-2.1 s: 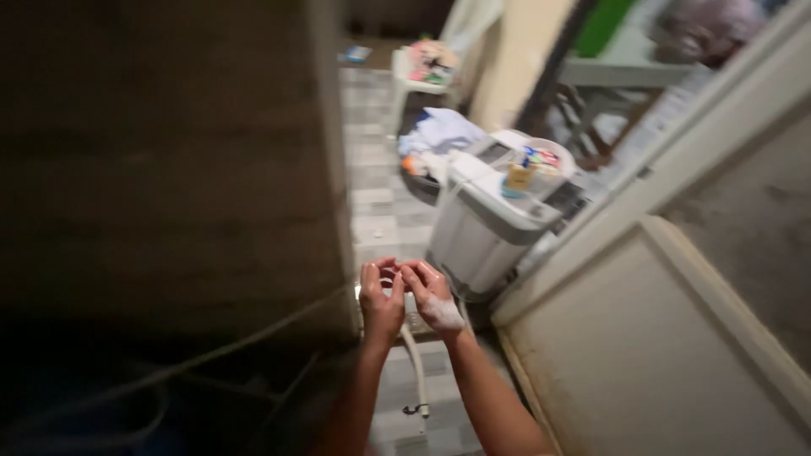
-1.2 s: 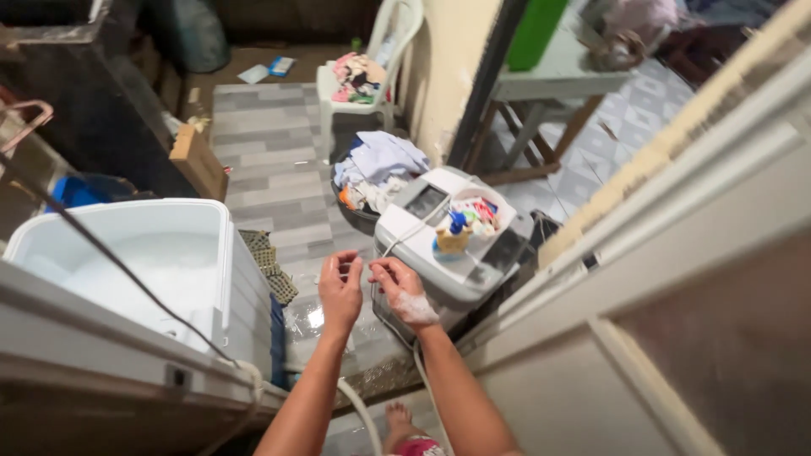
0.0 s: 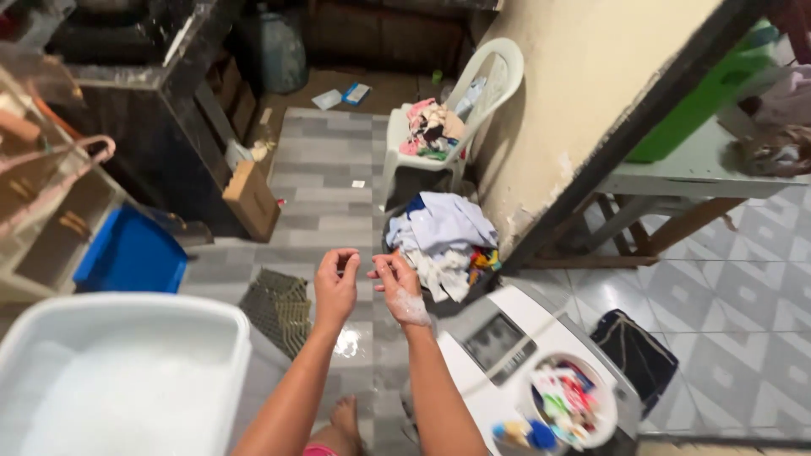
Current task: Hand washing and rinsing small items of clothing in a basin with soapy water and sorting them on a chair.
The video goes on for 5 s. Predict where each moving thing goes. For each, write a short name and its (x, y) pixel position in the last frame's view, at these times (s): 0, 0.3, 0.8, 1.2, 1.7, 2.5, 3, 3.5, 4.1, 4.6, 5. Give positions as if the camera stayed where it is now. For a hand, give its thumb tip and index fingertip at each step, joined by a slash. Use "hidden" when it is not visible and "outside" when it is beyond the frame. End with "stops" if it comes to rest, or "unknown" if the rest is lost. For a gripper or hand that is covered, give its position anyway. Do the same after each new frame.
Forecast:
left hand: (354, 254)/(354, 254) (338, 192)/(339, 193) (339, 159)/(341, 160) (360, 101)/(362, 103) (346, 53)/(348, 56) (360, 29)/(363, 33) (406, 38)/(406, 39) (413, 58)/(413, 60) (381, 15)/(381, 18) outside outside
right hand: (379, 262)/(374, 258) (357, 193)/(355, 191) (363, 152)/(364, 150) (379, 108)/(382, 105) (370, 65)/(373, 65) (374, 36)/(379, 37) (438, 62)/(442, 65) (444, 100)/(448, 103) (407, 35)/(409, 38) outside outside

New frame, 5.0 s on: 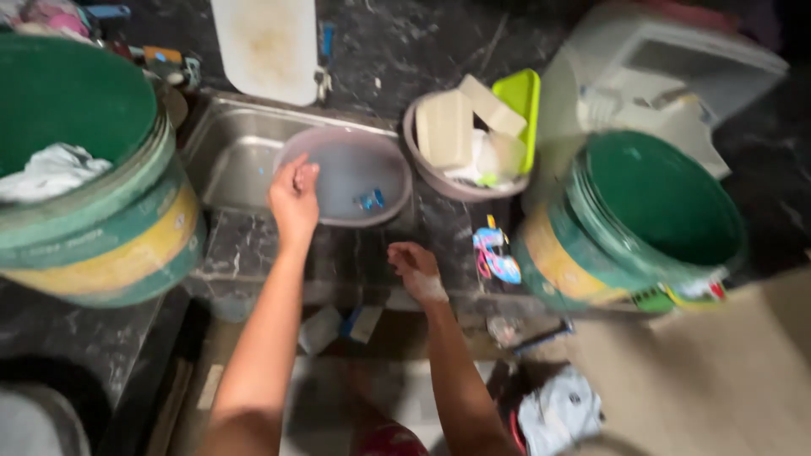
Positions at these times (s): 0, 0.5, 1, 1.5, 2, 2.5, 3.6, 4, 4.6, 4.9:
left hand: (313, 166)/(304, 158) (308, 81)/(308, 81) (318, 184)/(329, 182) (270, 100)/(286, 108) (236, 97)/(233, 103) (251, 103)/(238, 111) (356, 152)/(349, 152) (472, 225)/(471, 227) outside/(576, 455) outside
right hand: (392, 254)/(391, 249) (388, 145)/(388, 140) (371, 154)/(369, 152) (275, 156)/(276, 154) (221, 156)/(220, 153) (225, 142)/(223, 139) (372, 177)/(373, 174) (479, 254)/(479, 247) outside outside

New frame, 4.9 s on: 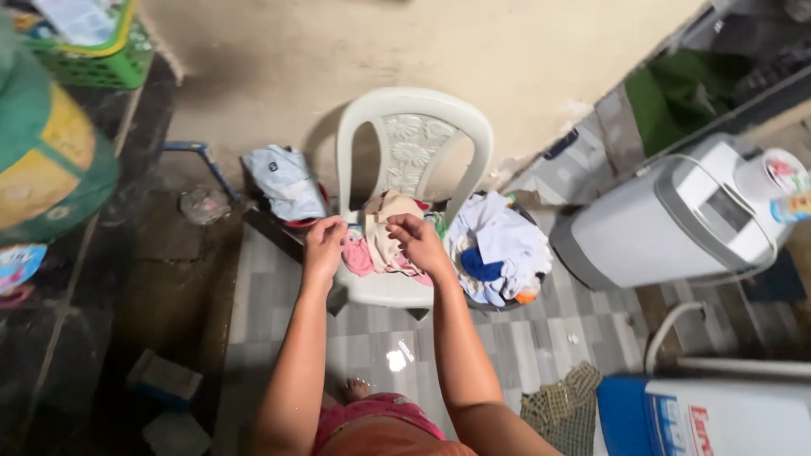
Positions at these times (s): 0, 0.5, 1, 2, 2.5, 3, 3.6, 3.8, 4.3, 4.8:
beige padded bra: (388, 224) (388, 224) (388, 224) (385, 210) (387, 216) (383, 220) (376, 188) (345, 168) (165, 201) outside
left hand: (344, 225)/(344, 221) (358, 197)/(350, 189) (369, 198)/(365, 196) (372, 203)/(375, 214) (383, 224)/(379, 224) (382, 228)/(375, 224) (369, 191)/(348, 187) (335, 177)/(325, 155) (155, 202)/(138, 175) outside
right hand: (390, 228)/(387, 224) (417, 203)/(421, 194) (390, 199)/(393, 191) (390, 198)/(398, 188) (395, 207)/(404, 192) (386, 221)/(398, 214) (382, 174)/(383, 163) (356, 156)/(352, 137) (180, 157)/(179, 146) outside

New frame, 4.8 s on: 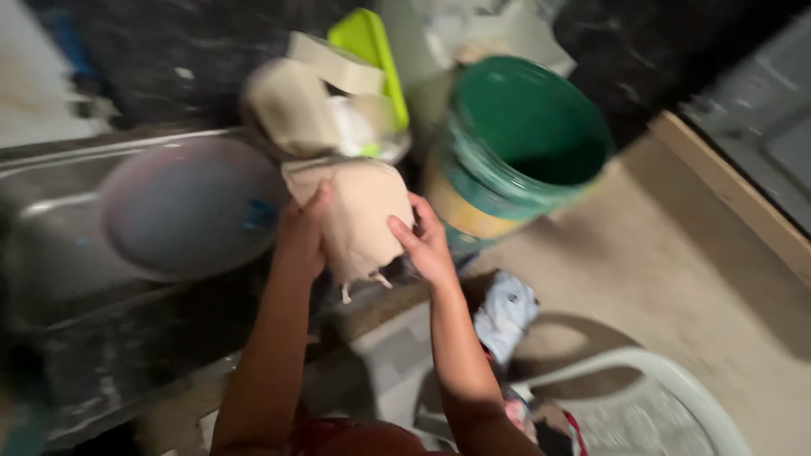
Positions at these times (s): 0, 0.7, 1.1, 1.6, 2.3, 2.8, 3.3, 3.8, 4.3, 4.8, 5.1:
beige padded bra: (355, 215) (170, 192) (179, 208) (172, 209) (227, 223) (240, 222) (213, 215) (192, 225) (187, 209) (199, 220) (190, 190)
left hand: (325, 187)/(333, 178) (152, 176)/(142, 176) (184, 217)/(181, 223) (165, 195)/(171, 214) (198, 233)/(196, 244) (210, 224)/(205, 233) (182, 218)/(197, 225) (172, 232)/(188, 233) (149, 209)/(172, 204) (173, 212)/(183, 222) (180, 210)/(181, 222)
right hand: (390, 221)/(397, 194) (198, 186)/(191, 194) (202, 224)/(200, 220) (201, 180)/(180, 184) (155, 129)/(156, 125) (241, 188)/(249, 204) (144, 195)/(130, 178) (183, 223)/(190, 206) (185, 187)/(181, 178) (179, 193)/(149, 179) (204, 223)/(185, 213)

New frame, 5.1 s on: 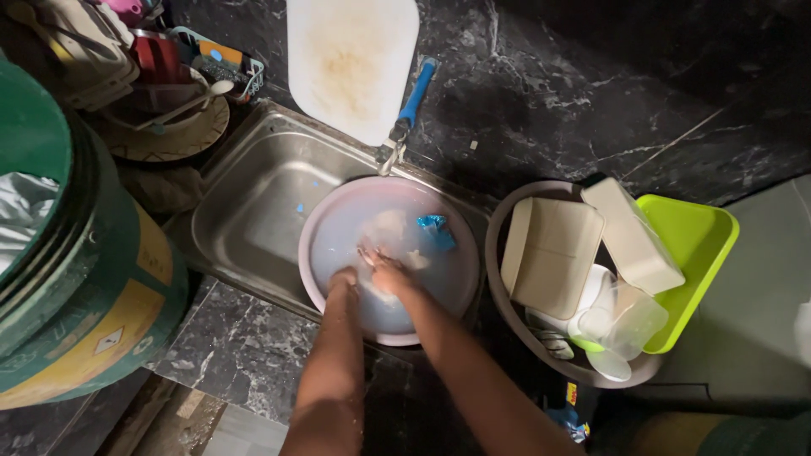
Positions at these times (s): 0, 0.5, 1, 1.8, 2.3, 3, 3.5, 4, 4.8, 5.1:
beige padded bra: (387, 241) (374, 265) (373, 233) (411, 259) (411, 259) (411, 259) (411, 259) hidden hidden hidden
left hand: (365, 258)/(358, 263) (363, 275)/(354, 274) (360, 259)/(348, 258) (390, 233)/(384, 241) (412, 239)/(413, 234) (407, 261)/(400, 235) (472, 323)/(476, 315) outside outside outside
right hand: (373, 270)/(368, 250) (379, 265)/(377, 261) (373, 265)/(375, 249) (425, 255)/(423, 254) (433, 268)/(430, 262) (459, 333)/(466, 306) (515, 394)/(514, 379) outside outside outside

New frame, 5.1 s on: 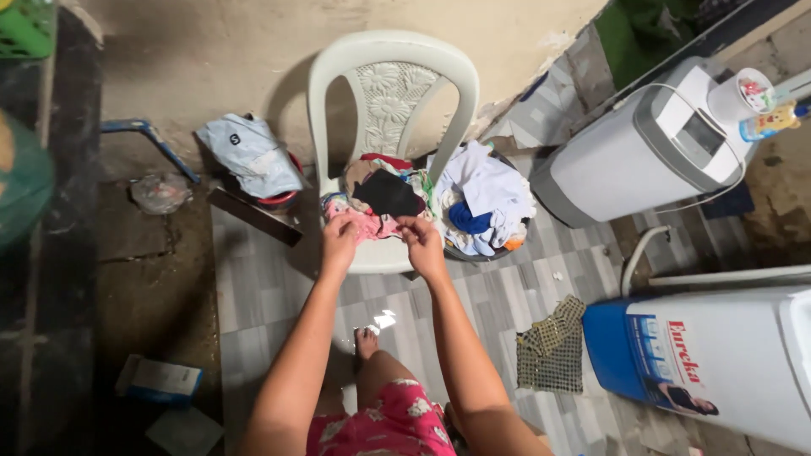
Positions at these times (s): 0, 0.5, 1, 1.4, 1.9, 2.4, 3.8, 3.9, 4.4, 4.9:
black garment: (388, 194) (388, 194) (385, 183) (384, 184) (345, 178) (331, 181) (333, 164) (344, 160) (343, 161) (331, 175)
tan and hot pink garment: (361, 174) (361, 174) (361, 174) (361, 174) (361, 174) (363, 180) (381, 167) (375, 174) (351, 196) (340, 207)
maroon garment: hidden (412, 165) (412, 165) (412, 165) (412, 165) (412, 165) (412, 165) (405, 176) (378, 212) (366, 223)
left hand: (355, 225)/(357, 219) (367, 209)/(363, 202) (371, 196)/(368, 194) (362, 204)/(356, 204) (365, 176)/(360, 176) (348, 181)/(333, 183) (363, 182)/(353, 180) (390, 186)/(378, 177) (372, 177)/(361, 170) (363, 186)/(355, 186)
right hand: (404, 229)/(398, 221) (393, 214)/(392, 204) (389, 220)/(381, 207) (397, 219)/(396, 191) (375, 214)/(376, 187) (375, 200)/(378, 166) (390, 140)/(404, 136) (379, 145)/(394, 138) (386, 174)/(397, 159) (384, 215)/(384, 208)

